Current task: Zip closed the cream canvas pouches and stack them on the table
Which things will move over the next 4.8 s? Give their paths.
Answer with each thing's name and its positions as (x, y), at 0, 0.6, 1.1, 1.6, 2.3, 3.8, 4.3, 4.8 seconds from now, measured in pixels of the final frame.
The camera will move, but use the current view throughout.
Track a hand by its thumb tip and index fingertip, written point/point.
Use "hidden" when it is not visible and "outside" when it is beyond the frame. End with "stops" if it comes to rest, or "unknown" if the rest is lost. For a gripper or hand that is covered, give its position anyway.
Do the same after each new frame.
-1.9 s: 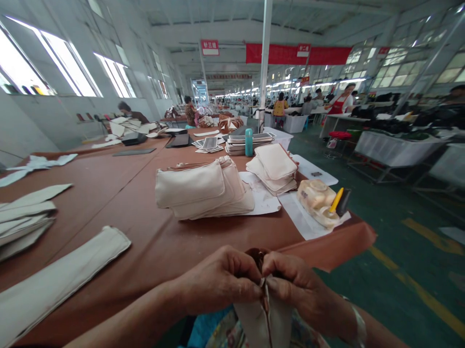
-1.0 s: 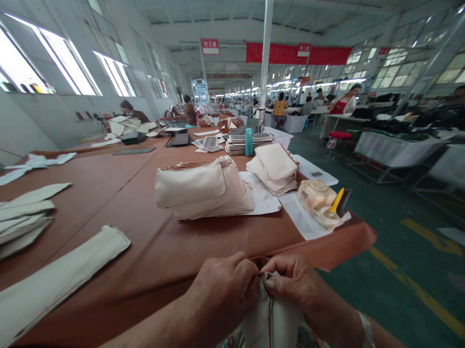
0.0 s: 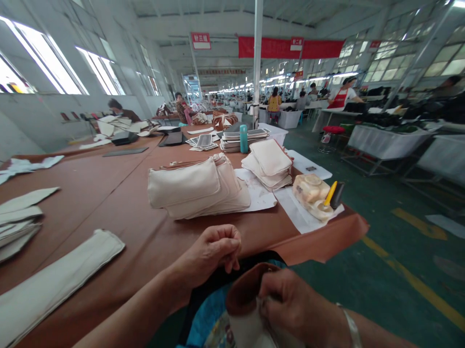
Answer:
cream canvas zipper pouch: (251, 311) (269, 324) (267, 320) (270, 317) (266, 317) (250, 275) (263, 198) (270, 157)
left hand: (245, 245)/(241, 252) (263, 279)/(258, 286) (265, 283)/(260, 293) (260, 280)/(262, 287) (264, 276)/(258, 288) unknown
right hand: (267, 305)/(268, 308) (270, 292)/(270, 298) (272, 293)/(266, 279) (263, 279)/(267, 277) unknown

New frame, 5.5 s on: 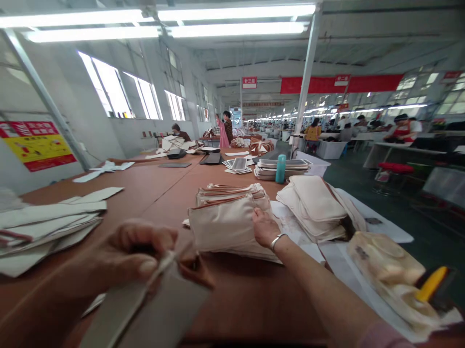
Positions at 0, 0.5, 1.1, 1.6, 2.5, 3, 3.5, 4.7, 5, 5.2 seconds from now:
cream canvas zipper pouch: (149, 307) outside outside outside outside outside outside outside outside outside
left hand: (177, 257)/(176, 264) outside outside outside outside outside outside outside outside outside
right hand: (249, 222)/(249, 214) outside outside outside outside outside outside outside outside outside

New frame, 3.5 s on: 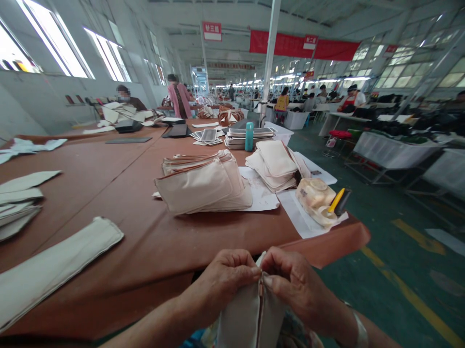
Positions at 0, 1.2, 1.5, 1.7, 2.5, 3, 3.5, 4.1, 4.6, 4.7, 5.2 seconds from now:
cream canvas zipper pouch: (253, 312) (250, 321) (249, 321) (250, 321) (257, 324) (260, 327) (266, 330) (267, 347) (258, 330) (258, 329) (266, 339)
left hand: (263, 274)/(255, 283) (269, 286)/(256, 289) (263, 285)/(257, 291) (263, 283)/(257, 290) (264, 287)/(256, 298) (265, 288)/(261, 299) (259, 280)/(263, 286) (256, 291)/(258, 301) (254, 285)/(252, 294) (254, 284)/(252, 292) (258, 289)/(260, 303)
right hand: (263, 279)/(264, 283) (266, 283)/(265, 279) (266, 283)/(265, 281) (266, 284)/(266, 279) (270, 285)/(270, 279) (267, 285)/(267, 287) (270, 277)/(272, 292) (272, 290)/(272, 306) (270, 280)/(270, 285) (278, 284)/(276, 283) (278, 295)/(274, 299)

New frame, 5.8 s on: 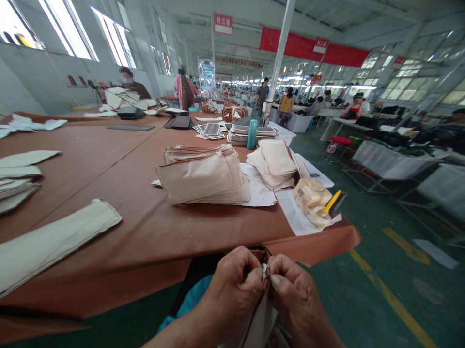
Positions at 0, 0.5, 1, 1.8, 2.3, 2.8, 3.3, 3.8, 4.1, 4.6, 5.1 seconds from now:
cream canvas zipper pouch: (262, 315) (261, 310) (263, 311) (262, 311) (258, 311) (254, 312) (256, 314) (263, 309) (268, 308) (266, 307) (262, 302)
left hand: (256, 271)/(254, 280) (259, 268)/(257, 277) (266, 274)/(260, 282) (273, 276)/(264, 286) (264, 273)/(263, 279) (263, 275)/(263, 280) (270, 275)/(266, 286) (259, 271)/(264, 278) (263, 279)/(268, 286) (252, 274)/(257, 284) (256, 274)/(263, 281)
right hand: (271, 273)/(276, 284) (275, 279)/(270, 282) (274, 270)/(278, 283) (273, 276)/(277, 287) (275, 275)/(274, 285) (272, 274)/(276, 285) (275, 275)/(281, 290) (273, 269)/(277, 282) (269, 269)/(273, 281) (266, 278)/(268, 288) (267, 271)/(269, 285)

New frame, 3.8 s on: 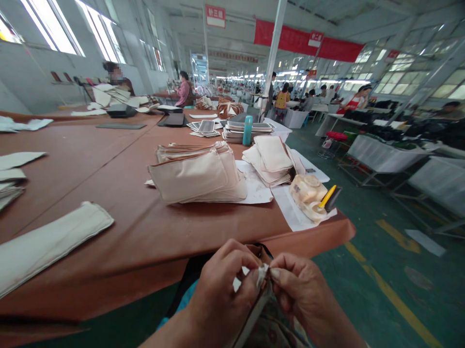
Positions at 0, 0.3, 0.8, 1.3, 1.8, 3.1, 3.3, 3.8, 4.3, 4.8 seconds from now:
cream canvas zipper pouch: (257, 311) (263, 310) (261, 308) (256, 304) (255, 305) (244, 317) (241, 319) (238, 311) (231, 300) (258, 290)
left hand: (254, 272)/(259, 279) (257, 281)/(263, 287) (246, 275)/(251, 285) (250, 276)/(257, 283) (251, 282)/(250, 303) (244, 283)/(252, 293) (245, 284)/(252, 292) (257, 282)/(266, 271) (260, 279)/(254, 278) (254, 252)/(257, 258)
right hand: (267, 269)/(272, 282) (264, 269)/(269, 281) (261, 278)/(263, 289) (261, 271)/(265, 285) (259, 281)/(260, 295) (259, 288)/(256, 296) (258, 285)/(260, 295) (263, 286)/(265, 297) (264, 277)/(258, 264) (272, 247)/(269, 264)

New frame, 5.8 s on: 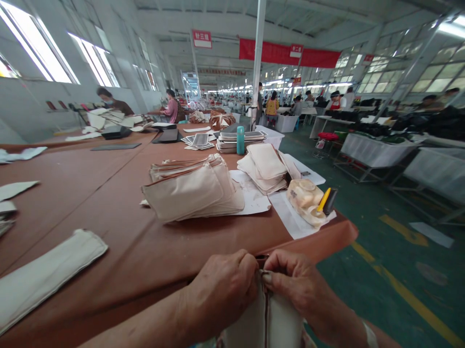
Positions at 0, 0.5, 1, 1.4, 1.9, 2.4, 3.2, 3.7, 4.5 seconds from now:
cream canvas zipper pouch: (263, 317) (264, 317) (265, 321) (266, 325) (264, 326) (266, 339) (274, 341) (269, 329) (188, 303)
left hand: (253, 275)/(251, 283) (260, 266)/(254, 290) (245, 271)/(244, 283) (253, 284)/(251, 294) (266, 281)/(263, 288) (273, 309)/(270, 316) (278, 309)/(270, 323) (254, 251)/(261, 305) (287, 312)/(285, 310)
right hand: (262, 277)/(268, 283) (268, 285)/(274, 290) (271, 287)/(275, 290) (267, 289)/(272, 294) (267, 290)/(276, 296) (275, 306)/(274, 313) (289, 279)/(295, 310) (287, 299)/(293, 312) (271, 337)/(255, 286)

